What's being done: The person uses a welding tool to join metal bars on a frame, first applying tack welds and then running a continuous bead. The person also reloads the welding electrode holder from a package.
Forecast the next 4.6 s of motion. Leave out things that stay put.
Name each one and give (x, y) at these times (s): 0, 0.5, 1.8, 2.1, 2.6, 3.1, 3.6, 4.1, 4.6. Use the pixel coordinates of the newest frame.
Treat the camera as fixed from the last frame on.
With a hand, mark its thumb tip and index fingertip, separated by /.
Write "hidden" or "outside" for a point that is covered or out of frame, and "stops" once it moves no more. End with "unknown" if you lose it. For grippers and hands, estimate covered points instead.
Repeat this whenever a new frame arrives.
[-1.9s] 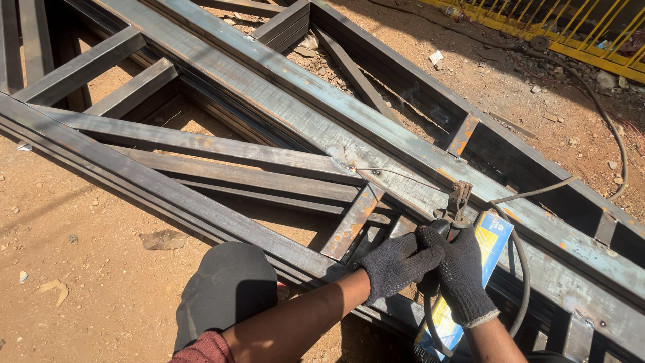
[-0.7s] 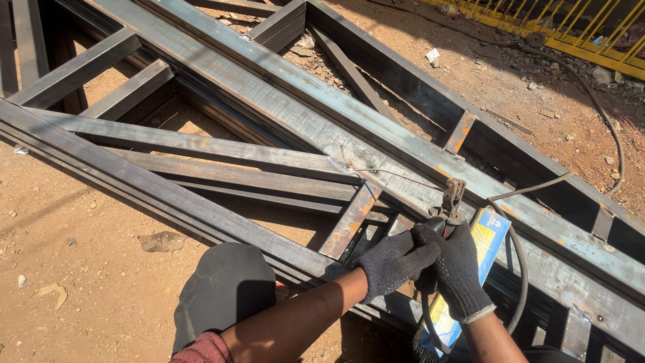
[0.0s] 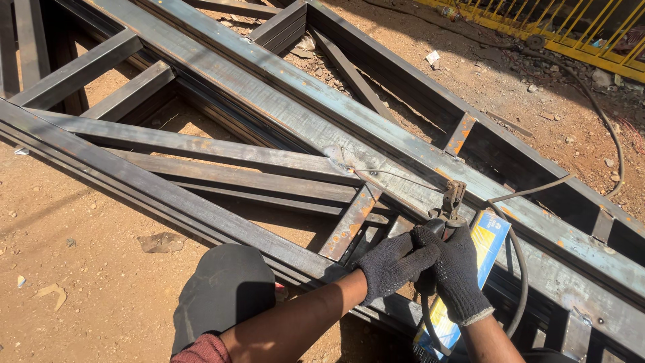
left hand: (440, 253)/(432, 258) (439, 252)/(439, 244) (440, 253)/(433, 257) (441, 252)/(427, 265) (438, 254)/(421, 264) (438, 252)/(435, 255) (438, 252)/(438, 248) (438, 252)/(433, 256) (440, 252)/(434, 258)

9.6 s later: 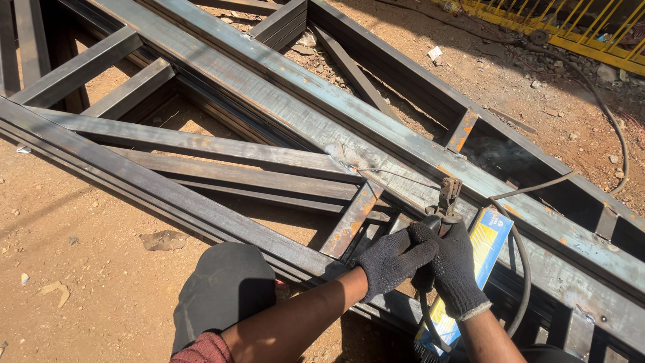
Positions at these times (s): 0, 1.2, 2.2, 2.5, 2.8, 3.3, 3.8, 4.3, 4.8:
welding electrode holder with rod: (439, 219) (443, 219) (438, 218) (442, 225) (441, 223) (441, 240) (451, 221) (439, 226) (438, 224)
left hand: (437, 249)/(433, 255) (439, 249)/(436, 244) (437, 248)/(433, 247) (443, 251)/(429, 243) (410, 237)/(405, 249) (386, 230)/(389, 240) (405, 239)/(409, 239) (427, 256)/(430, 263) (425, 252)/(428, 259)
right hand: (417, 225)/(428, 227) (421, 224)/(432, 226) (416, 226)/(427, 227) (432, 223)/(431, 231) (420, 224)/(433, 227) (416, 227)/(424, 228) (429, 224)/(440, 228) (416, 231)/(431, 227) (416, 231)/(426, 226)

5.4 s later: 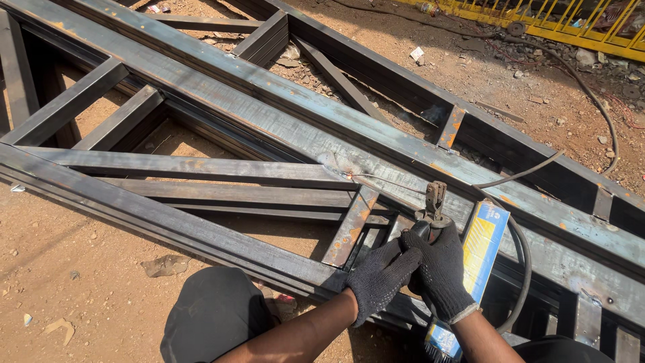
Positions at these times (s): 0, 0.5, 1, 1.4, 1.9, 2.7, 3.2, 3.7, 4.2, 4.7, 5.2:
left hand: (421, 255)/(424, 258) (421, 253)/(425, 260) (421, 254)/(423, 257) (421, 252)/(423, 252) (421, 254)/(423, 254) (421, 253)/(423, 257) (420, 253)/(420, 260) (421, 253)/(424, 249) (420, 252)/(417, 262) (422, 252)/(424, 244) (421, 253)/(421, 255)

